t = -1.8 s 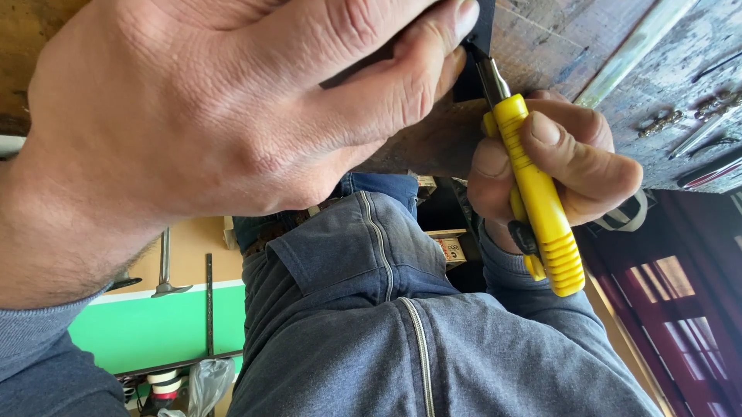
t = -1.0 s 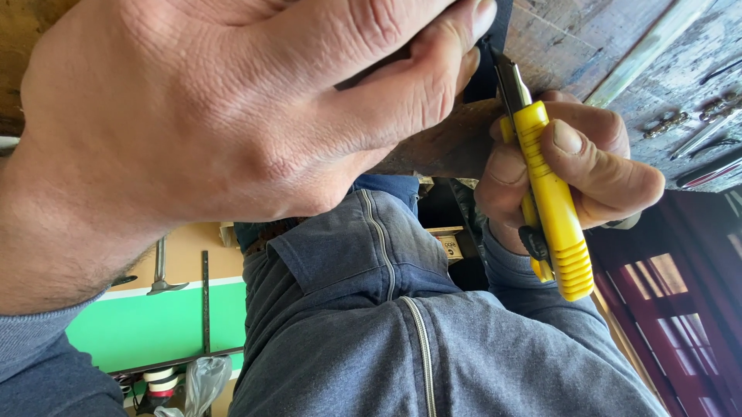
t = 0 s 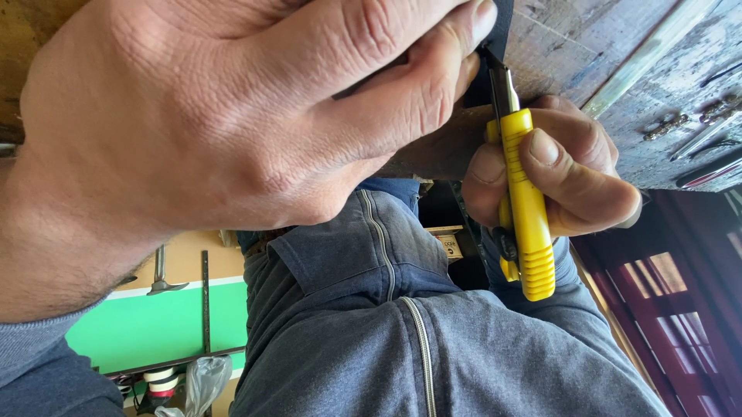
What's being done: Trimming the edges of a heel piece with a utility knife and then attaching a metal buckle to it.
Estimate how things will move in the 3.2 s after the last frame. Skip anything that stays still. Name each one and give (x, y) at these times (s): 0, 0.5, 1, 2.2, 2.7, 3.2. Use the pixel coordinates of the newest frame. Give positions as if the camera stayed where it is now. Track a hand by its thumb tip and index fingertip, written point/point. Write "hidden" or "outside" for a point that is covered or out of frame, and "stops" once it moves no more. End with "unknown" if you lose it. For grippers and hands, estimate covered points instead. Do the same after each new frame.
yellow utility knife: (523, 191) (508, 197) (530, 188) (568, 306) (599, 318) (588, 307)
black leather strip: (493, 49) (494, 49) (491, 58) hidden (571, 331) (533, 346)
right hand: (495, 150)/(551, 154) (482, 142)/(526, 157) (500, 138)/(565, 148) (549, 300)/(562, 262) (575, 321)/(584, 314) (540, 336)/(523, 308)

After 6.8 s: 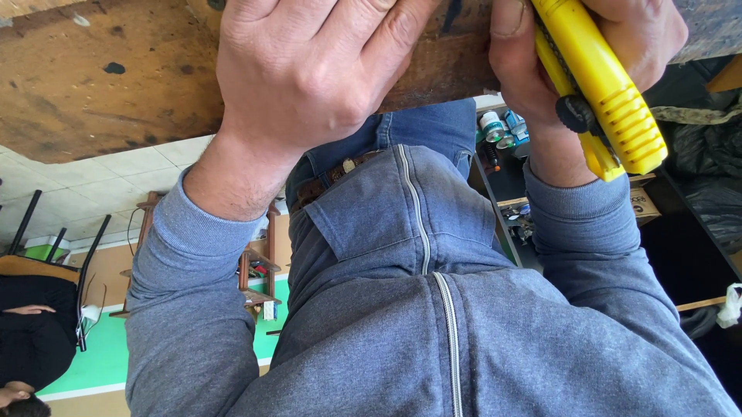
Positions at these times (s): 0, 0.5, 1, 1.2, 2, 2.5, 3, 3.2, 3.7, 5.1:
yellow utility knife: (586, 70) (582, 70) (542, 79) (532, 83) (539, 69) (568, 58) (562, 53) (561, 53) (555, 56) (536, 69)
left hand: outside (420, 2)/outside (417, 2)/outside (423, 8)/outside outside outside outside outside outside outside
right hand: (466, 12)/outside (490, 5)/outside (483, 15)/outside (496, 40)/outside (501, 32)/outside (523, 29)/outside (519, 24)/outside (517, 21)/outside (512, 25)/outside (495, 31)/outside

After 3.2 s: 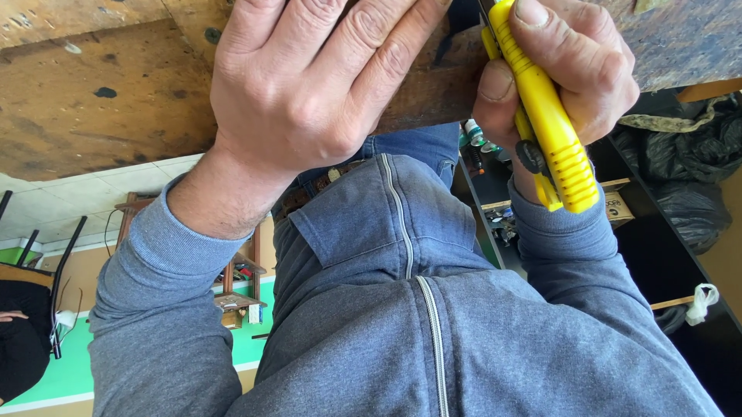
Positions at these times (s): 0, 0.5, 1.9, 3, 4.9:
yellow utility knife: (539, 98) (534, 101) (518, 104) (539, 106) (631, 76)
left hand: (413, 43)/outside (413, 46)/outside (401, 39)/(428, 4) (411, 30)/(413, 18) unknown
right hand: (501, 68)/(536, 16) (496, 72)/(529, 19) (481, 69)/(494, 10) (501, 64)/(512, 18) (497, 47)/(526, 53)

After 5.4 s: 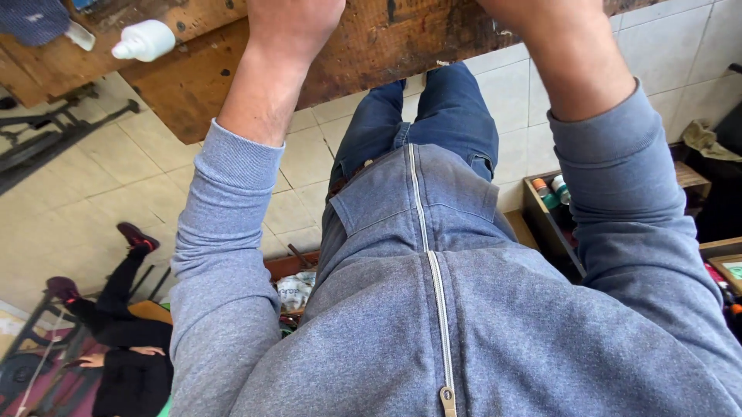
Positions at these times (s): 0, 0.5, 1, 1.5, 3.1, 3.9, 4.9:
yellow utility knife: hidden hidden hidden hidden (393, 66) (231, 75) (226, 91)
black leather strip: hidden hidden (409, 94) (417, 115) hidden (447, 94) outside

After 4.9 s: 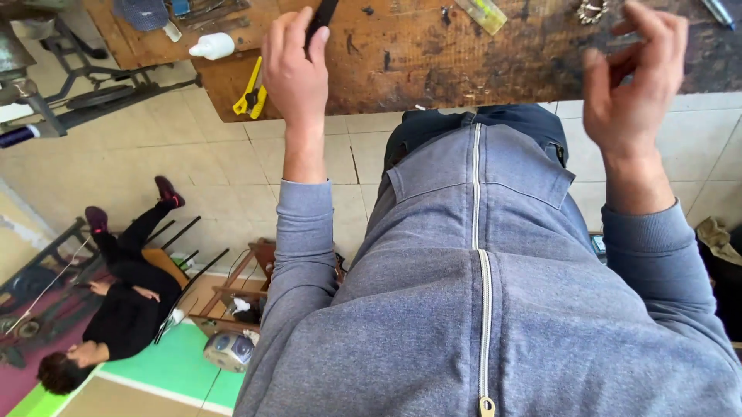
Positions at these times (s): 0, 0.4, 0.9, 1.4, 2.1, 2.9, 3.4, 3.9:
black leather strip: (320, 21) (329, 19) (517, 72) (526, 60) (553, 74) (550, 73) (554, 63) (553, 55)
jeweled metal buckle: (592, 9) (592, 9) (585, 21) (579, 31) (568, 62) (549, 69) (553, 58) (563, 45)
left hand: (321, 28)/(307, 12) (316, 22)/(313, 19) (513, 77)/(512, 68) (519, 70)/(520, 60) (543, 74)/(547, 69) (541, 80)/(542, 70) (535, 73)/(541, 41) (559, 72)/(550, 39)
right hand: (598, 45)/(624, 7) (619, 36)/(637, 1) unknown

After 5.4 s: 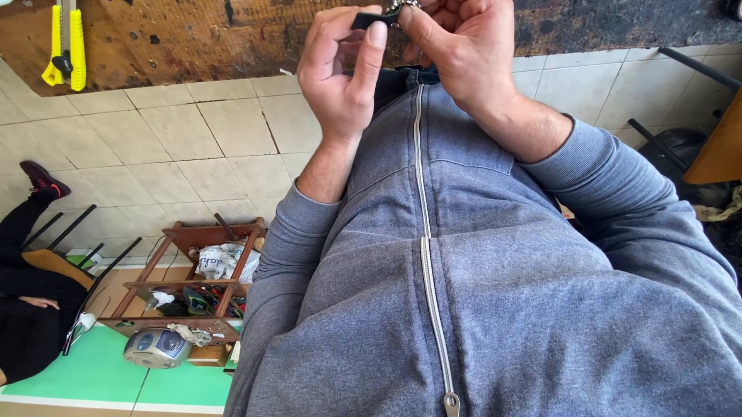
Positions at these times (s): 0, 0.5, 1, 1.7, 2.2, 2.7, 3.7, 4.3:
black leather strip: (373, 20) (370, 27) (362, 30) (371, 45) (365, 45) (364, 43) (383, 51) (385, 48)
jeweled metal buckle: (403, 5) (396, 7) (392, 15) (395, 29) (392, 30) (391, 26) (389, 18) (384, 30)
left hand: (376, 30)/(372, 16) (376, 24)/(372, 18) (374, 27)/(370, 24) (381, 42)/(371, 42) (375, 43)/(368, 38) (373, 41)/(366, 36) (355, 38)/(363, 25) (378, 43)/(373, 38)
right hand: (401, 7)/(412, 15) (393, 22)/(403, 14) (389, 30)/(404, 16) (387, 46)/(405, 22) (390, 44)/(406, 25) (390, 34)/(401, 26) (390, 22)/(410, 27) (382, 35)/(402, 32)

